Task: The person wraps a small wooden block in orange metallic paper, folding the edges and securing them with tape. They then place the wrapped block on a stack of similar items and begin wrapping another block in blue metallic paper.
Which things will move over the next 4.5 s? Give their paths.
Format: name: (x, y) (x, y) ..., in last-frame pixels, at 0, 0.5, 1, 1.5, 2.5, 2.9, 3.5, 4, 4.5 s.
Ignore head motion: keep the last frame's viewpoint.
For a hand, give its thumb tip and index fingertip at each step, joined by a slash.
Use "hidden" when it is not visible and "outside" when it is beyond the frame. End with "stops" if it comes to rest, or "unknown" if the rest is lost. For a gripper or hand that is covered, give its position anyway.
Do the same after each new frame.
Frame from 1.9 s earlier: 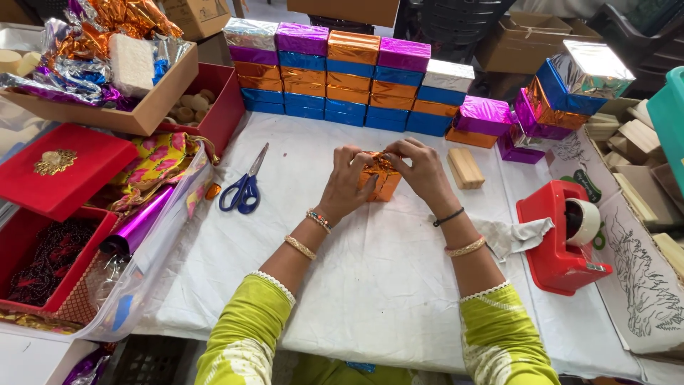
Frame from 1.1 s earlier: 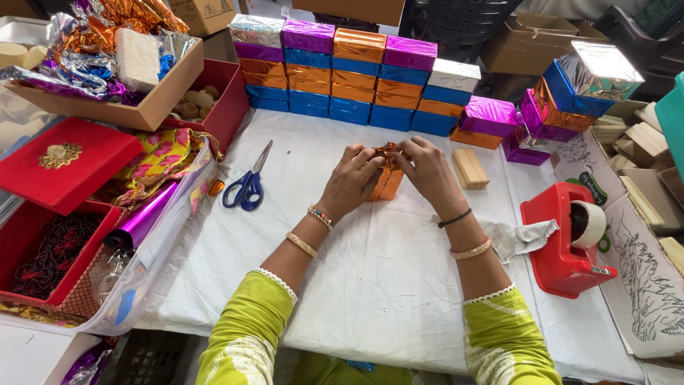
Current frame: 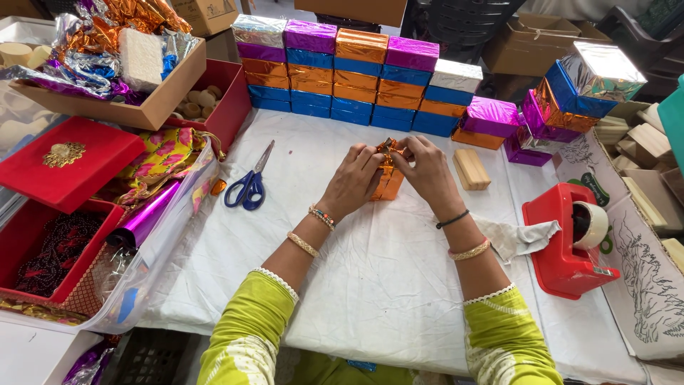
left hand: (380, 171)/(382, 157) (379, 171)/(382, 155) (377, 175)/(396, 161) (383, 175)/(389, 155) (385, 178)/(388, 153) (382, 177)/(386, 154) (383, 179)/(385, 154) (372, 142)/(377, 125) (386, 143)/(385, 140)

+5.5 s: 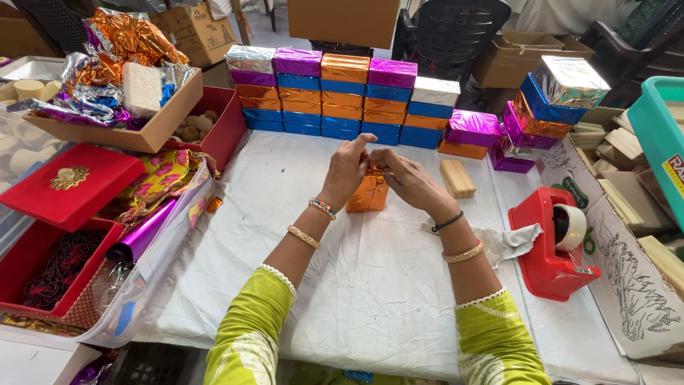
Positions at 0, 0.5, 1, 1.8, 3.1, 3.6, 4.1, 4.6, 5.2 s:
left hand: (370, 156)/(374, 138) (369, 163)/(375, 148) (359, 171)/(366, 147) (362, 183)/(372, 169) (352, 186)/(365, 170) stops
right hand: (385, 172)/(374, 160) (384, 168)/(380, 154) (381, 170)/(379, 161) (379, 170)/(377, 164) (406, 182)/(400, 167) (576, 256)/(587, 263) (586, 257)/(588, 263) (582, 268)/(592, 269) (583, 280)/(590, 284)

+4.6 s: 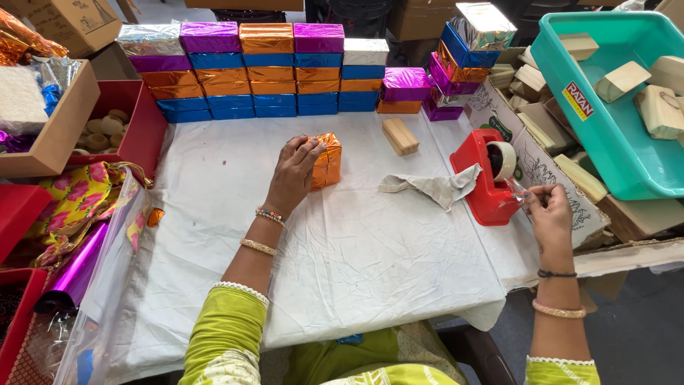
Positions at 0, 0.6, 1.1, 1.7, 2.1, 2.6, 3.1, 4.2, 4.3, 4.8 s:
orange foil-wrapped block: (325, 160) (325, 162) (323, 163) (325, 166) (327, 166) (328, 166) (329, 165) (311, 152) (315, 151) (326, 152)
left hand: (313, 159)/(324, 143) (312, 162)/(323, 145) (312, 163)/(322, 146) (316, 164)/(321, 150) (315, 164)/(323, 148) (315, 164)/(326, 146) (320, 164)/(326, 151) (332, 170)/(340, 147) (335, 166)/(343, 144) (309, 151)/(292, 137)
right hand: (525, 192)/(532, 191) (526, 201)/(532, 203) (516, 208)/(522, 212) (377, 163)/(377, 161) (329, 140)/(331, 141) (327, 149)/(330, 138) (333, 146)/(341, 133) (343, 145)/(330, 148) (346, 150)/(337, 151) (357, 137)/(338, 137)

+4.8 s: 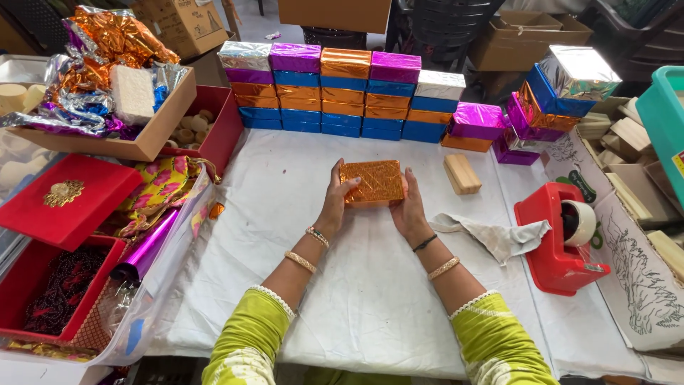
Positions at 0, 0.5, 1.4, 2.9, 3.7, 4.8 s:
orange foil-wrapped block: (372, 182) (368, 177) (367, 173) (484, 104) stops
bare wooden block: (462, 173) (462, 173) (462, 173) (462, 173) (453, 166) (372, 202)
left hand: (355, 179)/(343, 161) (358, 182)/(344, 158) (352, 178)/(343, 164) (368, 199)/(362, 183) (372, 198)/(368, 182) (331, 186)/(329, 180)
right hand: (407, 172)/(388, 168) (411, 169)/(395, 167) (377, 196)/(371, 177) (477, 120)/(480, 98) (444, 177)/(463, 156) (374, 221)/(374, 194)

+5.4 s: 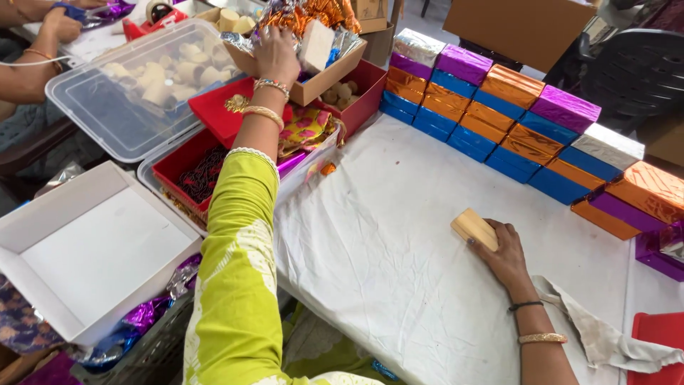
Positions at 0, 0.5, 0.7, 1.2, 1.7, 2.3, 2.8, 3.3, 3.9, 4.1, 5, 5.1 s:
blue and silver foil sheet: (274, 53) (274, 53) (274, 53) (274, 53) (274, 53) (318, 63) (307, 37) (261, 3) (274, 7) (327, 38) (410, 160) (406, 164)
left hand: (291, 45)/(286, 37) (287, 32)/(278, 28) (324, 72)/(319, 41) (324, 89)/(318, 77) (330, 98)/(330, 81) (306, 61)/(302, 53) (311, 55)/(307, 47) (319, 53)/(315, 48) (307, 32)/(321, 56) (328, 60)/(329, 65) (316, 77)/(317, 64) (314, 67)/(313, 56)
right hand: (471, 242)/(485, 222) (470, 240)/(484, 223) (470, 241)/(485, 223) (469, 241)/(485, 224) (469, 241)/(484, 224) (478, 231)/(484, 218) (410, 152)/(413, 134) (319, 81)/(317, 55) (368, 68)/(369, 67) (405, 73)/(407, 69) (420, 166)/(422, 161) (412, 172)/(416, 169)

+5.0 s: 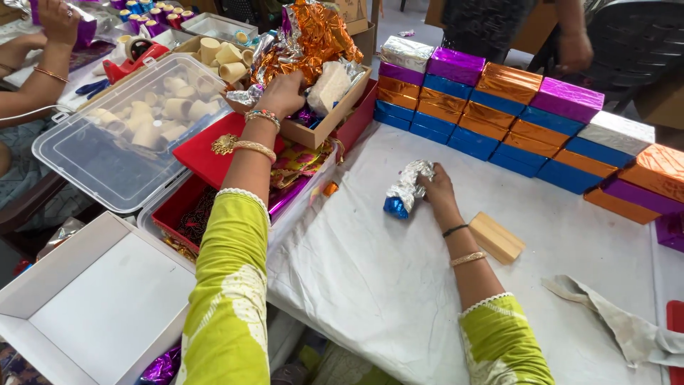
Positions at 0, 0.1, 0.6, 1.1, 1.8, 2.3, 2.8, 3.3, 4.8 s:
blue and silver foil sheet: (407, 189) (401, 194) (398, 194) (399, 194) (400, 192) (410, 186) (449, 179) (441, 179) (459, 195)
whitish rectangular block: (329, 87) (329, 87) (335, 85) (307, 53) (296, 68) (287, 79) stops
left hand: (298, 96)/(298, 82) (296, 86)/(293, 74) (334, 78)/(319, 63) (312, 57)/(297, 49) (320, 65)/(302, 54) (376, 82)/(377, 77) (428, 177)/(427, 173) (415, 170)/(408, 162) (444, 191)/(446, 187)
right hand: (418, 175)/(420, 169) (410, 183)/(414, 179) (402, 188)/(408, 184) (403, 189)/(409, 184) (403, 187)/(408, 183) (412, 173)/(417, 169) (460, 159)/(472, 150) (465, 187)/(472, 170) (464, 193)/(460, 188)

